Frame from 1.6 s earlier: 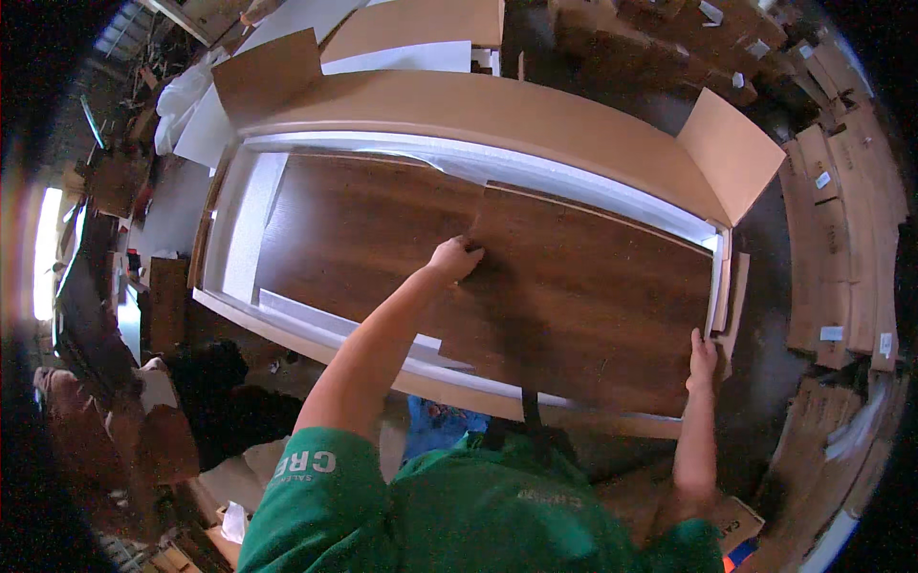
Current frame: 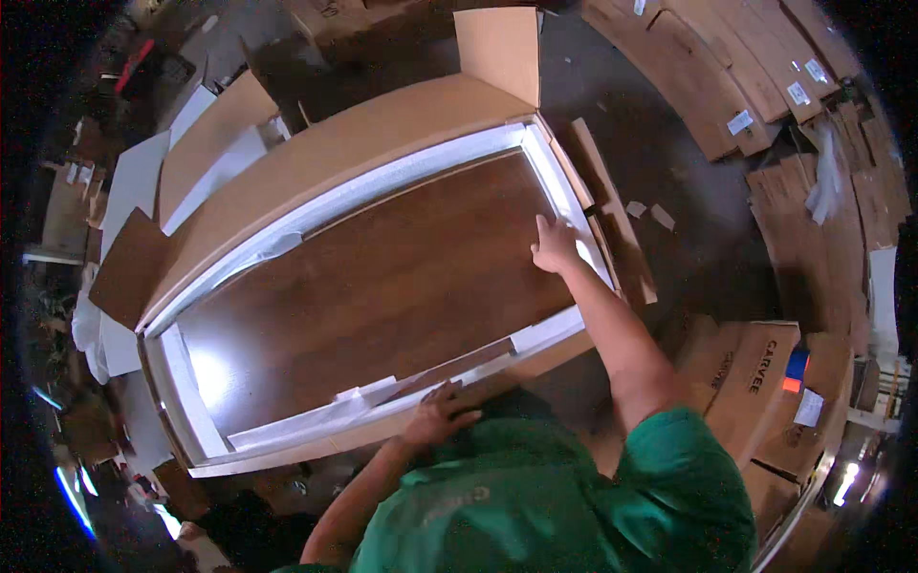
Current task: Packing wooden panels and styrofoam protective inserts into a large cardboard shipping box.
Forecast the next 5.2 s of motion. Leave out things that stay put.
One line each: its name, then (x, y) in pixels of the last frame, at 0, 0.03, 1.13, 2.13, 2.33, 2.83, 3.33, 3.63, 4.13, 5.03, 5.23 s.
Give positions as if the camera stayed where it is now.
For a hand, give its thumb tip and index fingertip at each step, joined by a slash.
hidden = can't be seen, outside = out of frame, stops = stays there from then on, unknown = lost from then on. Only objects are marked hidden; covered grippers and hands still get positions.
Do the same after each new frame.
large dark wooden panel: (423, 272) (419, 274) (344, 301) stops
left hand: (470, 420)/(467, 406) (471, 424)/(466, 409) (383, 499)/(382, 490) (416, 501)/(411, 498) (444, 518)/(442, 518) (516, 515)/(516, 515) (505, 512)/(504, 510) (544, 536)/(542, 533) outside outside outside
right hand: (533, 246)/(543, 215) (531, 249)/(542, 217) (459, 327)/(447, 293) (410, 368)/(378, 362) (405, 374)/(374, 368) (409, 373)/(380, 369) (376, 341)/(358, 335) (346, 365)/(334, 356) (378, 537)/(365, 543) outside outside

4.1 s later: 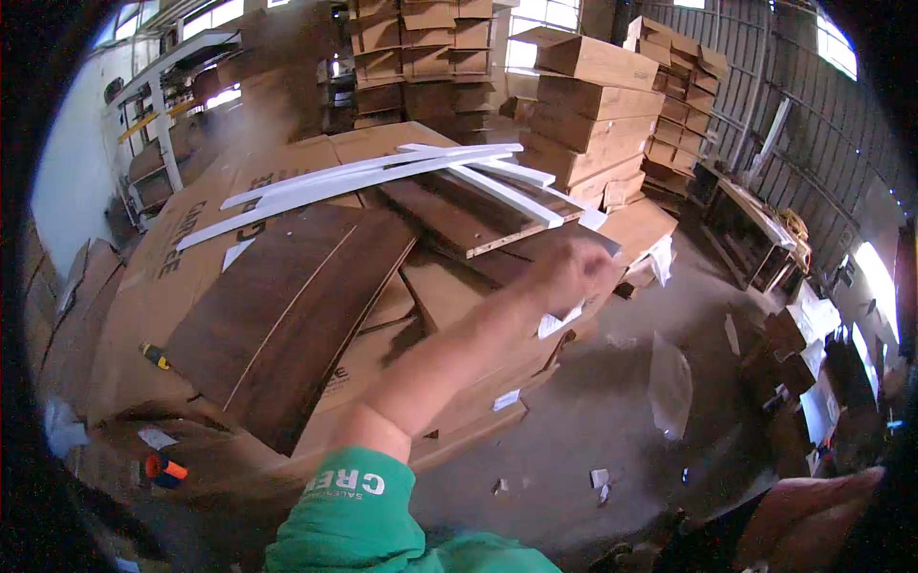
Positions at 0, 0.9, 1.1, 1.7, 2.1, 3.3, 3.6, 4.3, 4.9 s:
long white styrofoam strip: (366, 163) (386, 164) (389, 165) (369, 83) (747, 357) outside outside outside outside
left hand: (614, 273)/(605, 269) (375, 163)/(380, 151) (382, 163)/(390, 146) (370, 99)/(365, 78) (746, 317)/(755, 290) outside outside outside outside
right hand: (660, 552)/(674, 548) (628, 265)/(634, 244) (615, 221)/(616, 199) (596, 318)/(590, 316) (642, 572)/(682, 571) outside outside outside outside

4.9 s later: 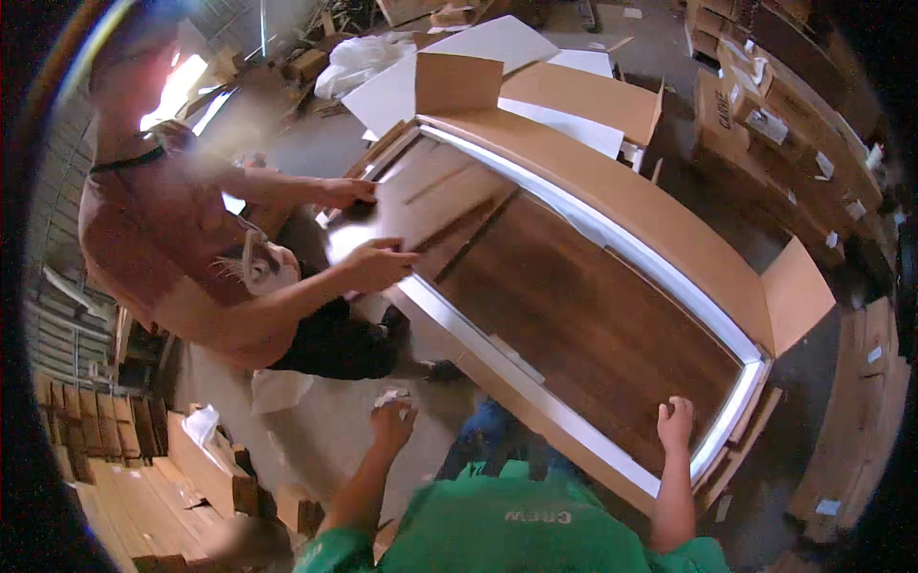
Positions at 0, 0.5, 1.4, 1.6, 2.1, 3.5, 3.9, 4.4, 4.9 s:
left hand: (414, 411)/(408, 409) (418, 467)/(412, 464) (415, 542)/(417, 539) (464, 570)/(461, 567) unknown
right hand: (664, 407)/(673, 401) (645, 388)/(653, 379) (485, 471)/(482, 464) (495, 493)/(488, 488) (459, 511)/(457, 509) outside outside outside outside

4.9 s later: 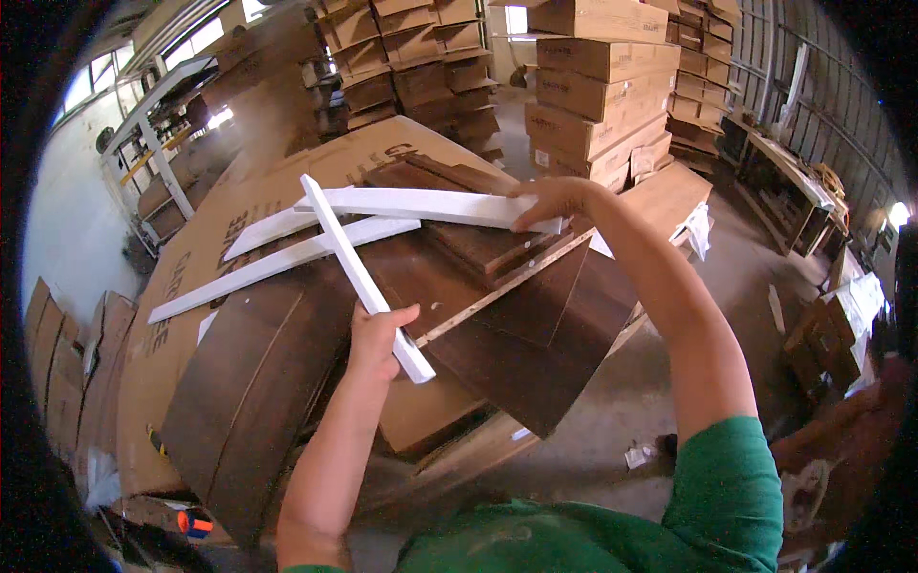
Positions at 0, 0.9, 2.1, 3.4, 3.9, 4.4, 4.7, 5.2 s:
narrow white styrofoam strip: (361, 279) (319, 188) (426, 206) hidden hidden hidden hidden hidden
wide white styrofoam strip: (433, 205) (585, 268) (598, 270) hidden hidden hidden hidden hidden
stack of dark wooden panels: (459, 255) (459, 255) (544, 309) hidden hidden hidden hidden hidden
left hand: (418, 310)/(393, 293) (318, 197)/(353, 224) (421, 214)/(426, 235) outside unknown
right hand: (516, 233)/(512, 203) (699, 371)/(704, 325) (685, 371)/(689, 355) unknown

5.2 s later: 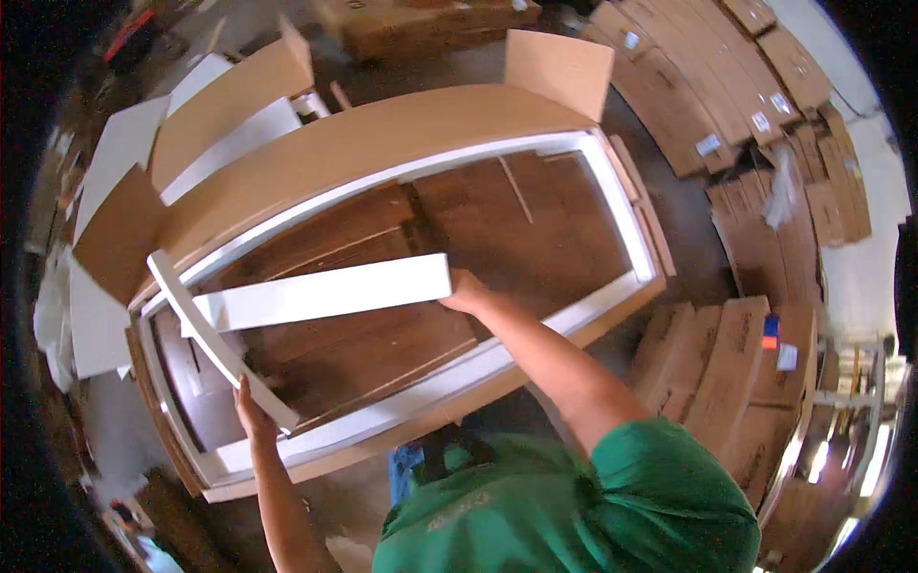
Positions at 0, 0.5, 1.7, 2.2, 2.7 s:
narrow white styrofoam strip: (212, 345) (223, 360) (389, 502) (394, 457) (507, 260)
wide white styrofoam strip: (316, 294) (327, 293) (337, 295) stops
stack of dark wooden panels: (330, 315) (337, 317) (359, 331) stops
left hand: (242, 376)/(249, 371) (246, 385)/(259, 375) (449, 497)/(445, 491) (449, 465)/(446, 461) (539, 307)/(529, 306)
right hand: (423, 288)/(429, 276) (431, 287)/(435, 290) (563, 295)/(513, 261) (563, 293)/(513, 261) (565, 254)/(576, 239)

